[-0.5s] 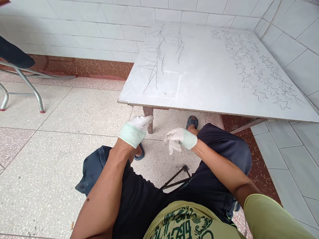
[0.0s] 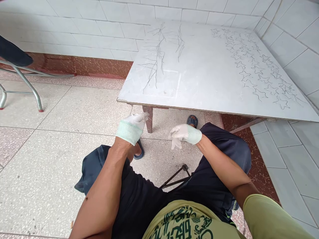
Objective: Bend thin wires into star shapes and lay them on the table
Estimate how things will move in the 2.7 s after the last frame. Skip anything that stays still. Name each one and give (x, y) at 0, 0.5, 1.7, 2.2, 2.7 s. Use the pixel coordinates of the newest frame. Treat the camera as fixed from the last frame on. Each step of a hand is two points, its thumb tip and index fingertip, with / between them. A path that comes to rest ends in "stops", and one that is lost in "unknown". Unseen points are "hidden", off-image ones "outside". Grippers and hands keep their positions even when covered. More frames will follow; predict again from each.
thin bent wire: (159, 127) (158, 124) (156, 127) (132, 115) (130, 118)
left hand: (145, 117)/(148, 115) (145, 129)/(148, 118) (153, 117)/(152, 121) (123, 100)/(143, 111) (142, 109)/(148, 118)
right hand: (171, 137)/(172, 139) (169, 133)/(170, 130) (162, 133)/(157, 135) (166, 128)/(160, 129) (189, 98)/(183, 102)

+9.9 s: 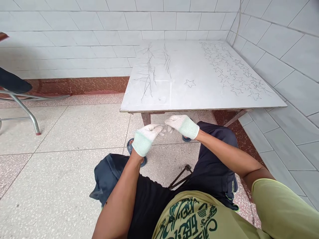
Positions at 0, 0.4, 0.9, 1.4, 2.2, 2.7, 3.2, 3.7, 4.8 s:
thin bent wire: (166, 123) (165, 121) (161, 125) (161, 131) (168, 132) (168, 135) (168, 134) (165, 133) (170, 131)
left hand: (161, 127)/(163, 126) (160, 128)/(162, 124) (158, 128)/(159, 120) (160, 133)/(160, 132) (157, 139)/(162, 134) (166, 136)/(163, 140) (169, 133)/(163, 140) (161, 136)/(159, 135) (172, 134)/(173, 135)
right hand: (161, 121)/(167, 128) (163, 117)/(167, 124) (160, 126)/(167, 132) (160, 134)/(169, 137) (170, 135)/(172, 136) (170, 131)/(172, 131) (169, 130)/(173, 132) (164, 135)/(173, 137) (171, 126)/(173, 129)

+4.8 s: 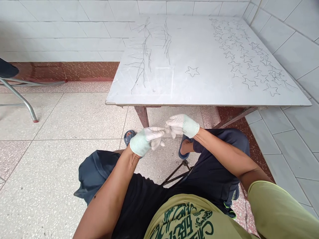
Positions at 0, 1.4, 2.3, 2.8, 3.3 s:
thin bent wire: (165, 129) (160, 126) (159, 126) (157, 126) (156, 126)
left hand: (166, 133)/(168, 133) (157, 127)/(160, 123) unknown
right hand: (165, 125)/(168, 128) (160, 128)/(161, 128) (160, 127)/(162, 130) (164, 129)/(164, 131) (163, 131)/(162, 133)

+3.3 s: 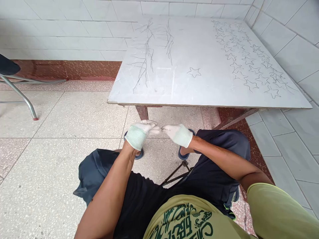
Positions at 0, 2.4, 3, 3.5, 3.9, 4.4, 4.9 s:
left hand: (159, 125)/(156, 123) (147, 125)/(144, 125) unknown

